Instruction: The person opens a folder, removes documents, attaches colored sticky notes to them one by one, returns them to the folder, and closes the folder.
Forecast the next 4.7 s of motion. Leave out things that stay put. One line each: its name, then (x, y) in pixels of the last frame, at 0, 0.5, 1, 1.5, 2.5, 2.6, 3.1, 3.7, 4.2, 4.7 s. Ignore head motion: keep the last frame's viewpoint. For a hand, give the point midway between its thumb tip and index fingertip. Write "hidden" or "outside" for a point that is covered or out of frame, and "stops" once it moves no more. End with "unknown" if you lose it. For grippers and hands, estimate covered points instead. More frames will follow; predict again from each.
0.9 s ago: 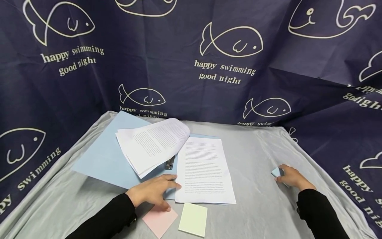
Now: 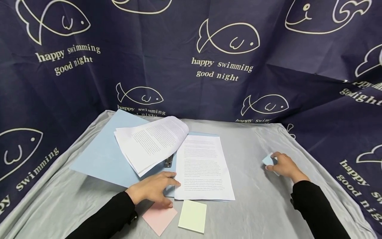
blue sticky note pad: (270, 161) (239, 155) (214, 164) (200, 173) (196, 176) (196, 176) (196, 175) (194, 176) stops
left hand: (173, 197) (177, 192) (185, 181) (189, 175) (189, 178) (189, 178) (190, 172) (186, 173) (186, 178) (185, 179)
right hand: (269, 163) (237, 159) (213, 168) (198, 179) (195, 183) (196, 183) (203, 181) (201, 173) (199, 174) (203, 170)

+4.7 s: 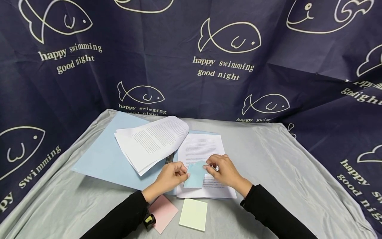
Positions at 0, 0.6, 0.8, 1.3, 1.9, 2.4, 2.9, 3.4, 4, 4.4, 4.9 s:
blue sticky note pad: (194, 177) (194, 177) (193, 178) (194, 178) (193, 178) (192, 178) (189, 180) (184, 182) (164, 194) (147, 206) (124, 214)
single blue sticky note: (198, 169) (200, 166) (201, 165) (202, 164) (206, 162) (209, 160) (211, 158) (208, 156) (204, 152) (202, 147) (200, 145)
left hand: (186, 177) (186, 176) (186, 176) (185, 177) (184, 177) (180, 179) (178, 180) (174, 181) (153, 192) (137, 205) (112, 213)
right hand: (204, 169) (206, 165) (206, 164) (208, 163) (212, 163) (215, 161) (217, 159) (214, 157) (209, 153) (207, 151) (205, 147)

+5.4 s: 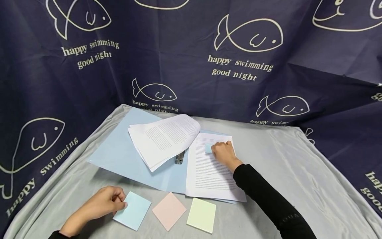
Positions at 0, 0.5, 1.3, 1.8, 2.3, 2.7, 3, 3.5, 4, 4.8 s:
blue sticky note pad: (133, 210) (134, 210) (138, 219) stops
left hand: (122, 207) (124, 206) (139, 206) (179, 186) (194, 182) (194, 185) stops
right hand: (215, 154) (212, 158) (208, 155) (206, 157) (206, 157) (206, 158) (207, 157) (208, 154) (213, 154) (205, 154)

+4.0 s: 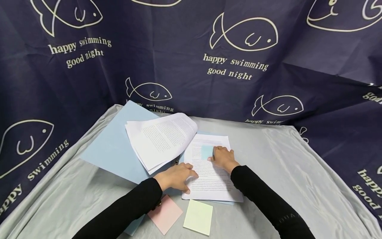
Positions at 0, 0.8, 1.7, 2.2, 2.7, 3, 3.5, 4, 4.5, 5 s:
right hand: (210, 155) (201, 155) (203, 154) (208, 154) (210, 155) (211, 157) (209, 176) (197, 211) (193, 222) (193, 223)

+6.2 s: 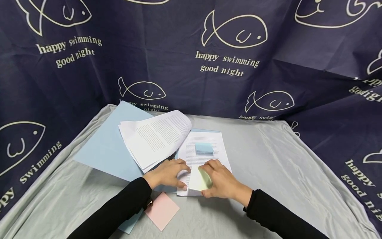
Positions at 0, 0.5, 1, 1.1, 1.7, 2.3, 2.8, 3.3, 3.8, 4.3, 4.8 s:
pale green sticky note pad: (199, 179) (198, 172) (198, 171) (198, 171) (198, 171) (197, 169) (195, 169) (194, 170) stops
single pale green sticky note: hidden hidden hidden hidden hidden hidden hidden (200, 162) (203, 159) (207, 157) (210, 155)
left hand: (186, 181) (190, 173) (190, 172) (190, 172) (191, 170) (189, 164) (187, 164) (187, 164) (187, 164) stops
right hand: (198, 183) (197, 176) (195, 176) (196, 176) (201, 171) (205, 161) (203, 165) (205, 162) (209, 159) (213, 157) (216, 155)

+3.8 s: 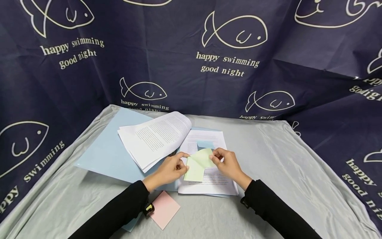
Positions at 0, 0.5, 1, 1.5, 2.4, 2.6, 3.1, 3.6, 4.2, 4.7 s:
pale green sticky note pad: (194, 171) (194, 171) (193, 171) (193, 172) (199, 199) (198, 204) (197, 209) stops
single pale green sticky note: (204, 159) (207, 156) (210, 154) (212, 152) (206, 156) (205, 156) (203, 160) (203, 162) (204, 164) (205, 166)
left hand: (187, 163) (187, 164) (185, 165) (184, 167) (192, 191) (191, 197) (184, 205) (184, 198) (182, 187) (183, 188)
right hand: (209, 158) (213, 156) (216, 155) (219, 153) (213, 157) (214, 157) (212, 160) (209, 165) (207, 171) (205, 176)

